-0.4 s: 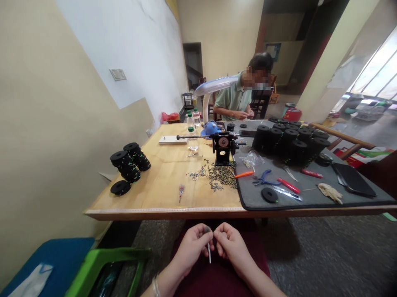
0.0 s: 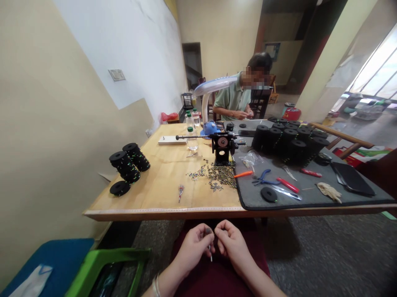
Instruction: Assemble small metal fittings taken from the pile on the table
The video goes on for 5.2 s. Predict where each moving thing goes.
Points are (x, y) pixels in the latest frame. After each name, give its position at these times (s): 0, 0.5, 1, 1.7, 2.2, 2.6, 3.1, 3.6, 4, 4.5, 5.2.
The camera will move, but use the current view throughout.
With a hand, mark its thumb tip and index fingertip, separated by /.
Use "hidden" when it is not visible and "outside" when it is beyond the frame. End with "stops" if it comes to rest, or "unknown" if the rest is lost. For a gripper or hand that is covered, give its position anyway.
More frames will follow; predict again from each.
small metal tool with thin white handle: (210, 246) (205, 246) (201, 241) (196, 243) (195, 232) (197, 227) (181, 207) (168, 190) stops
tiny metal fitting: hidden hidden hidden hidden hidden hidden hidden hidden hidden (215, 211) (213, 230)
left hand: (217, 234)/(212, 238) (213, 237)/(212, 238) (213, 230)/(212, 231) (209, 231)/(207, 231) (211, 226)/(208, 233) (209, 225)/(207, 231) (172, 189)/(172, 186) (213, 181)/(214, 182) (217, 178)/(217, 180) (216, 212)/(213, 210) (212, 225)/(214, 226)
right hand: (216, 226)/(218, 233) (217, 226)/(220, 233) (211, 237)/(216, 241) (217, 234)/(221, 239) (217, 226)/(213, 232) (210, 232)/(214, 236) (226, 223)/(228, 230) (228, 225)/(228, 231) (230, 227)/(230, 232) (226, 231)/(226, 236) (213, 236)/(218, 243)

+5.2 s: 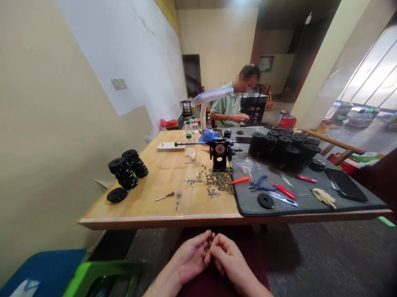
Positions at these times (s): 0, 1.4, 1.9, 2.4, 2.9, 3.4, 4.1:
left hand: (209, 232)/(211, 234) (213, 236)/(214, 238) (212, 235)/(211, 237) (207, 226)/(203, 227) (198, 219)/(196, 217) (213, 231)/(211, 238) (168, 196)/(171, 192)
right hand: (210, 244)/(215, 251) (212, 237)/(214, 247) (211, 237)/(215, 245) (214, 241)/(215, 248) (218, 238)/(217, 244) (211, 238)/(208, 234) (214, 233)/(219, 241)

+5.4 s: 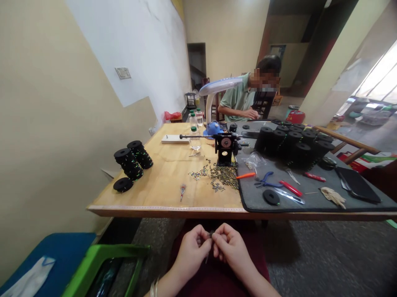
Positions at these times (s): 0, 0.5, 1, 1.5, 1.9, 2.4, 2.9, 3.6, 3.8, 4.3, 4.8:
left hand: (214, 238)/(206, 243) (213, 239)/(210, 247) (213, 238)/(210, 246) (217, 237)/(210, 237) (217, 236)/(211, 237) (217, 236)/(211, 238) (217, 237)/(209, 241) (214, 233)/(210, 236) (215, 233)/(210, 236) (216, 235)/(212, 239) (215, 237)/(211, 239)
right hand: (213, 232)/(216, 239) (211, 234)/(215, 241) (212, 232)/(215, 240) (213, 229)/(218, 236) (214, 227)/(219, 234) (216, 227)/(219, 235) (217, 227)/(219, 235) (215, 232)/(219, 239) (215, 233)/(219, 240) (212, 238)/(217, 245) (214, 244)/(217, 247)

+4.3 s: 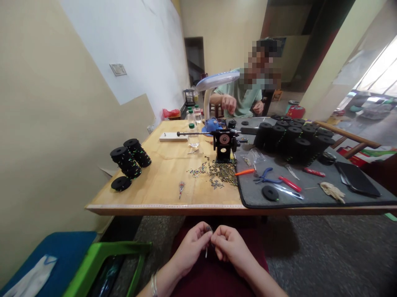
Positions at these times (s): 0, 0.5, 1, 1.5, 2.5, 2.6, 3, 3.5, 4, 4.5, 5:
small metal tool with thin white handle: (207, 243) (206, 241) (205, 238) (206, 236) (208, 237) (208, 237) (208, 241) (208, 241) (201, 234) (194, 230) (200, 231)
left hand: (214, 232)/(210, 236) (214, 234)/(210, 236) (214, 235)/(211, 237) (213, 235)/(210, 237) (212, 237)/(211, 241) (212, 238)/(211, 242) (215, 235)/(213, 238) (215, 238)/(212, 237) (213, 233)/(214, 236) (203, 220)/(204, 221) (211, 237)/(214, 229)
right hand: (211, 235)/(215, 241) (212, 241)/(216, 244) (214, 241)/(216, 244) (214, 243)/(216, 245) (212, 233)/(215, 236) (212, 232)/(215, 235) (218, 226)/(221, 233) (217, 226)/(221, 233) (214, 230)/(217, 235) (220, 239)/(221, 239) (218, 235)/(219, 238)

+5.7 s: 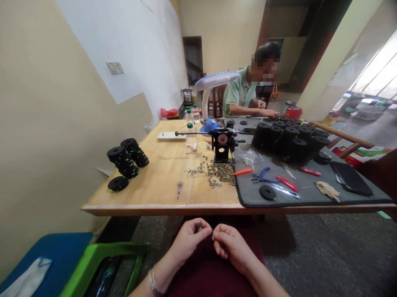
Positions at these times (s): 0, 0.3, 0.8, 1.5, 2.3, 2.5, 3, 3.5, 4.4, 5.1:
small metal tool with thin white handle: (198, 229) (197, 229) (197, 224) (200, 229) (205, 234) (207, 233) (202, 225) (204, 231) (210, 238) (211, 238)
left hand: (213, 228)/(210, 234) (211, 227)/(208, 234) (211, 222)/(208, 228) (203, 232)/(207, 221) (215, 235)/(215, 229) (217, 233)/(216, 227) (215, 224)/(213, 229) (212, 230)/(213, 235) (216, 230)/(209, 231) (216, 233)/(210, 235)
right hand: (213, 232)/(214, 238) (212, 227)/(211, 229) (215, 224)/(220, 229) (232, 214)/(234, 219) (227, 226)/(221, 223) (225, 229)/(220, 224) (221, 226)/(220, 230) (216, 234)/(218, 240) (219, 224)/(223, 230) (214, 226)/(218, 233)

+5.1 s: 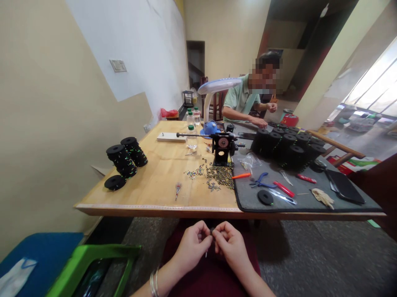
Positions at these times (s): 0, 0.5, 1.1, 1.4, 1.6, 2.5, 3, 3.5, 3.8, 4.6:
small metal tool with thin white handle: (208, 241) (211, 241) (207, 240) (207, 239) (206, 238) (208, 237) (208, 240) (206, 237) (201, 231) (193, 239)
left hand: (214, 237)/(207, 238) (215, 236)/(208, 234) (213, 229)/(209, 232) (212, 229)/(208, 231) (212, 230)/(209, 232) (214, 236)/(213, 239) (216, 237)/(213, 239) (214, 236)/(214, 241) (212, 232)/(213, 233) (210, 231)/(204, 237)
right hand: (212, 229)/(216, 236) (214, 228)/(217, 235) (213, 232)/(218, 241) (211, 234)/(216, 241) (211, 233)/(216, 242) (214, 229)/(217, 236) (219, 224)/(221, 233) (216, 226)/(219, 234) (214, 232)/(215, 237) (215, 236)/(217, 244)

